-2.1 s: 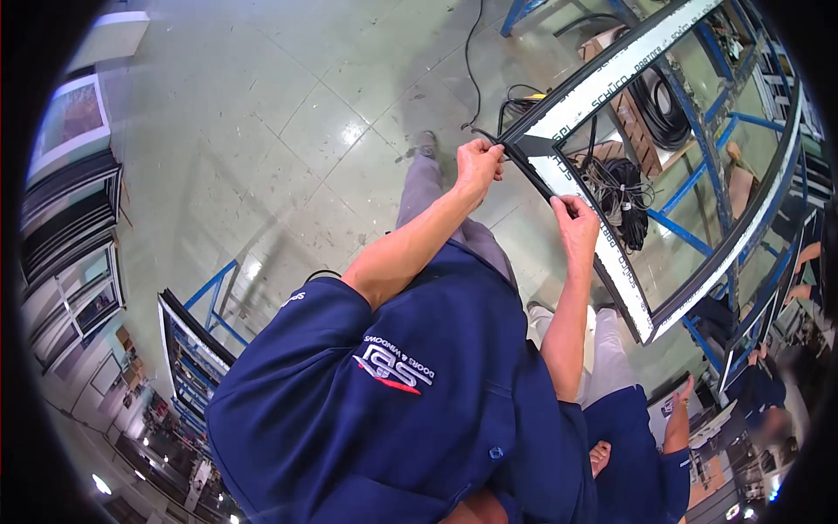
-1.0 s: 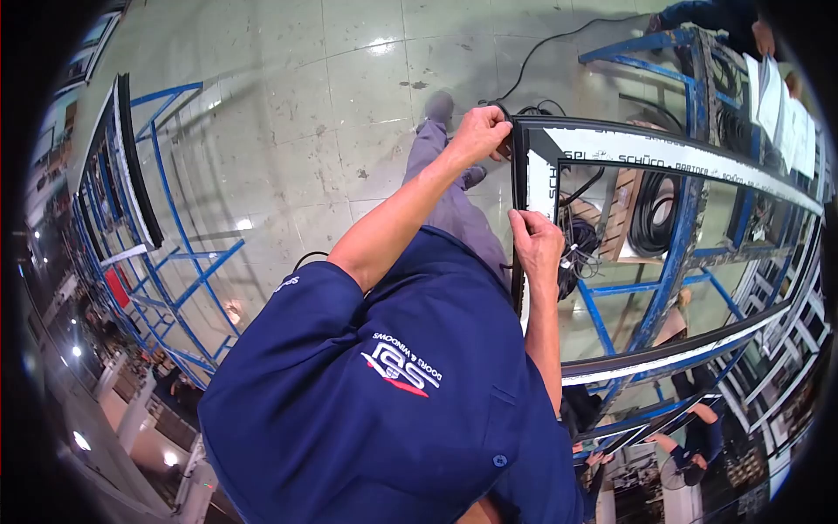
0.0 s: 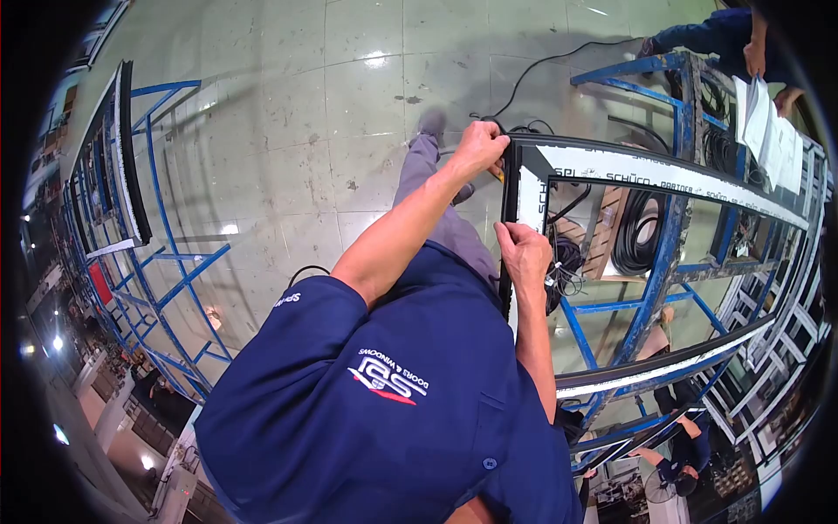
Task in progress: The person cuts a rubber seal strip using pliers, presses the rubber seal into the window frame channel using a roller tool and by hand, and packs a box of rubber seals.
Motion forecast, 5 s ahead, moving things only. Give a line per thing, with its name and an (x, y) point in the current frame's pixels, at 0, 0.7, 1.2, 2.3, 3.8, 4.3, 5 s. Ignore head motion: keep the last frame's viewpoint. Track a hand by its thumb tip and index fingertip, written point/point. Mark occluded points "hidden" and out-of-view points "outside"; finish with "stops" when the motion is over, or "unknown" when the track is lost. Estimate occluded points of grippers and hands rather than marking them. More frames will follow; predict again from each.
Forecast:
left hand: (506, 138)/(501, 146) (505, 145)/(499, 147) (509, 150)/(505, 157) (509, 142)/(507, 156) (634, 25)/(627, 28) (717, 69)/(710, 68) (723, 69)/(704, 60)
right hand: (501, 228)/(506, 227) (500, 227)/(507, 228) (504, 229)/(509, 235) (507, 225)/(511, 230) (505, 206)/(505, 218) (664, 190)/(650, 185) (755, 170)/(752, 170)

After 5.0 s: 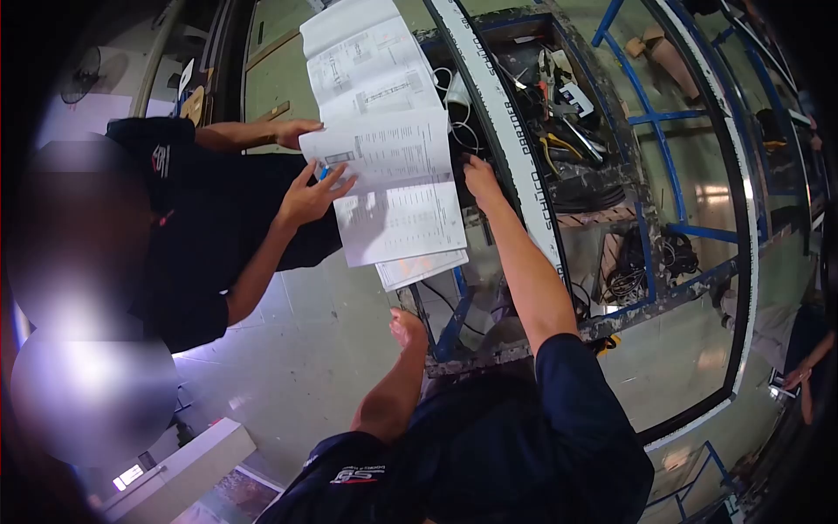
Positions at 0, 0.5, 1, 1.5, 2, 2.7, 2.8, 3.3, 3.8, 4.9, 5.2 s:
dark gray seal roller tool: hidden hidden hidden hidden hidden hidden hidden hidden hidden (606, 488) outside
left hand: (392, 308)/(400, 318) (391, 309)/(398, 320) (395, 307)/(400, 320) (394, 307)/(399, 319) (392, 307)/(400, 317) (392, 307)/(402, 316) (393, 308)/(402, 317) (393, 310)/(402, 316) (395, 311)/(405, 316) (404, 284)/(410, 280) (426, 361)/(422, 349)
right hand: (463, 163)/(462, 153) (445, 133)/(458, 120) (424, 133)/(421, 119) (418, 119)/(413, 111) (415, 120)/(409, 114) (450, 147)/(448, 133) (461, 171)/(458, 160) (562, 160)/(561, 158) (555, 155)/(556, 153) (601, 507)/(621, 477) outside/(598, 517)

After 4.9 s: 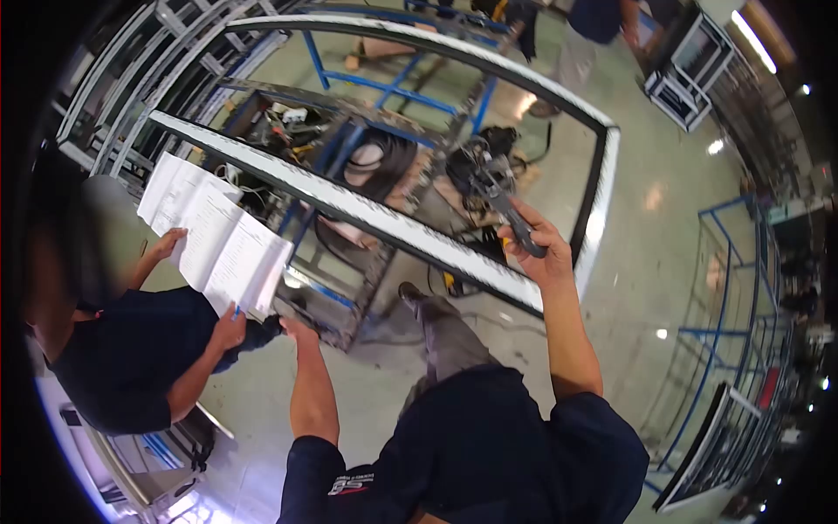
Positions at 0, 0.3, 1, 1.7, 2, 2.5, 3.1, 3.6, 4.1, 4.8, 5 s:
black rubber seal strip: hidden hidden (576, 310) (566, 325) (565, 332) (570, 322) (573, 317) (577, 309) (581, 301) (587, 284) (589, 281)
dark gray seal roller tool: (513, 219) (619, 286) (645, 306) (611, 300) (599, 304) (597, 315) (595, 325) (600, 323) (598, 320) (607, 298) (602, 303)
left hand: (287, 312)/(294, 313) (337, 345)/(336, 347) (583, 325)/(579, 322) (570, 316)/(572, 312) (566, 322)/(569, 312) (571, 323)/(569, 316) (572, 320)/(568, 314) (577, 311)/(573, 307) (579, 307)/(577, 301) (587, 285)/(585, 281) (590, 280)/(587, 276)
right hand: (539, 233)/(511, 199) (628, 311)/(614, 278) (651, 312)/(642, 304) (624, 296)/(613, 290) (610, 292)/(596, 293) (605, 299)/(594, 307) (599, 316)/(591, 324) (603, 317)/(595, 318) (602, 311)/(596, 315) (611, 288)/(606, 289) (606, 296)/(600, 296)

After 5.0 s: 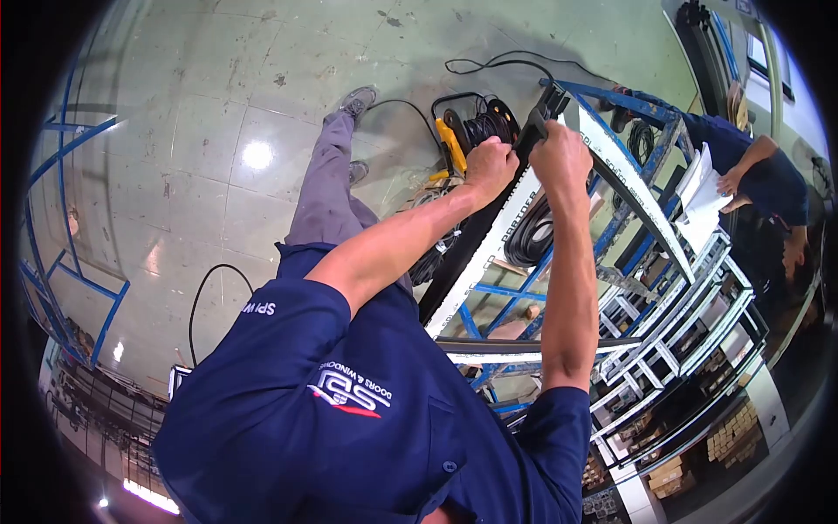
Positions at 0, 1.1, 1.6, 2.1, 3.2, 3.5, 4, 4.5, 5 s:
black rubber seal strip: (520, 153) (495, 199) (488, 209) (480, 223) (485, 219) (486, 214) (483, 219) (463, 226) (464, 235)
dark gray seal roller tool: (540, 128) (498, 193) (503, 190) (488, 217) (493, 210) (495, 207) stops
left hand: (513, 154)/(507, 158) (493, 188)/(488, 190) (483, 208)/(477, 210) (477, 219)/(471, 219) (483, 211)/(474, 206) (480, 206)/(474, 198) (475, 215)/(469, 211) (471, 213)/(467, 217) (464, 231)/(464, 227)
right hand: (537, 140)/(546, 141) (504, 207)/(509, 206) (510, 207)/(511, 203) (495, 232)/(497, 217) (502, 223)/(502, 204) (503, 223)/(504, 207) (502, 222)/(506, 209) (503, 219)/(508, 203) (507, 218)/(509, 203)

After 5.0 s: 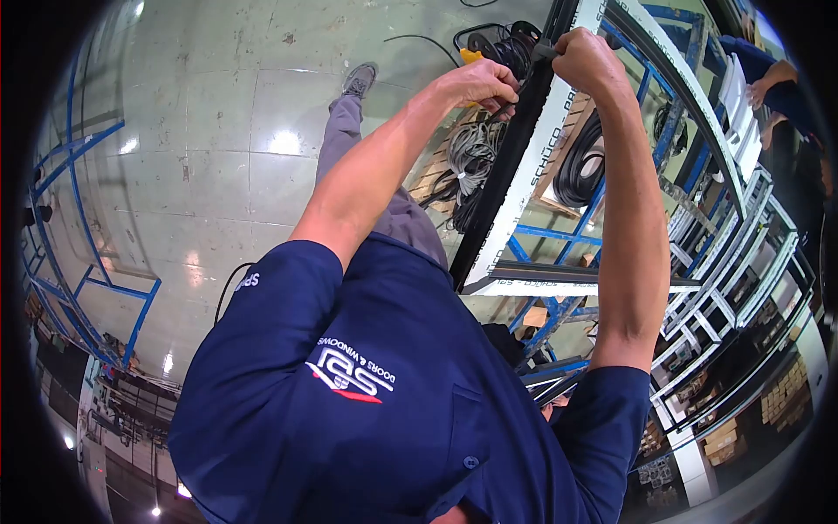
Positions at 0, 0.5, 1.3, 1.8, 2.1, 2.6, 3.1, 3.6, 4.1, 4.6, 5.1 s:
black rubber seal strip: (519, 101) (525, 98) (540, 83) (536, 86) (533, 90) (529, 97) (534, 97) (529, 96) (517, 114) (513, 123) (504, 144)
dark gray seal roller tool: (547, 51) (548, 51) hidden hidden hidden (544, 48) (549, 52) (544, 65) (531, 100) (532, 88) (515, 127)
left hand: (517, 97)/(517, 95) (523, 94)/(518, 93) (527, 75)/(525, 87) (529, 74)/(528, 86) (524, 83)/(518, 87) (523, 91)/(519, 93) (524, 96)/(515, 93) (518, 100)/(511, 93) (510, 119)/(510, 109) (507, 132)/(506, 121) (505, 139)/(500, 133)
right hand: (566, 63)/(564, 53) (564, 61)/(562, 52) (563, 66)/(565, 61) (562, 61)/(563, 55) (562, 59)/(564, 54) (567, 62)/(568, 59) (562, 66)/(561, 57) (556, 83)/(557, 74) (546, 117)/(540, 102) (544, 107)/(543, 101) (525, 143)/(530, 138)

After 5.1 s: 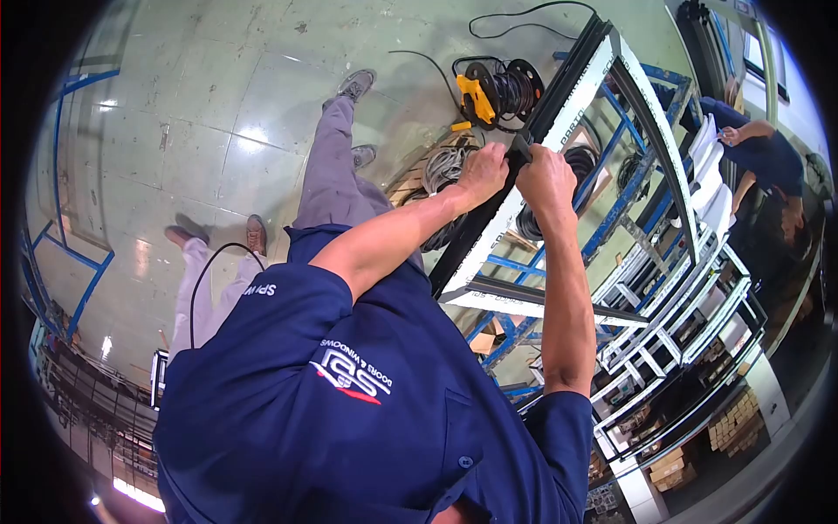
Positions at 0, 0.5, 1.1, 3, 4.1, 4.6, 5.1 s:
black rubber seal strip: (509, 164) (505, 172) (521, 151) hidden hidden hidden hidden
dark gray seal roller tool: (524, 151) (503, 188) (535, 219) (543, 243) (305, 377) (226, 318) (255, 420)
left hand: (505, 160)/(502, 155) (476, 149)/(476, 146) (513, 141)/(503, 150) (554, 48)/(545, 46) (396, 295)/(395, 295) (378, 388)/(378, 385) (335, 402)/(333, 399)
right hand: (531, 165)/(534, 162) (512, 207)/(511, 200) (520, 228)/(527, 222) (532, 241)/(532, 244) (310, 370)/(303, 369) (234, 309)/(233, 309) (260, 418)/(257, 416)

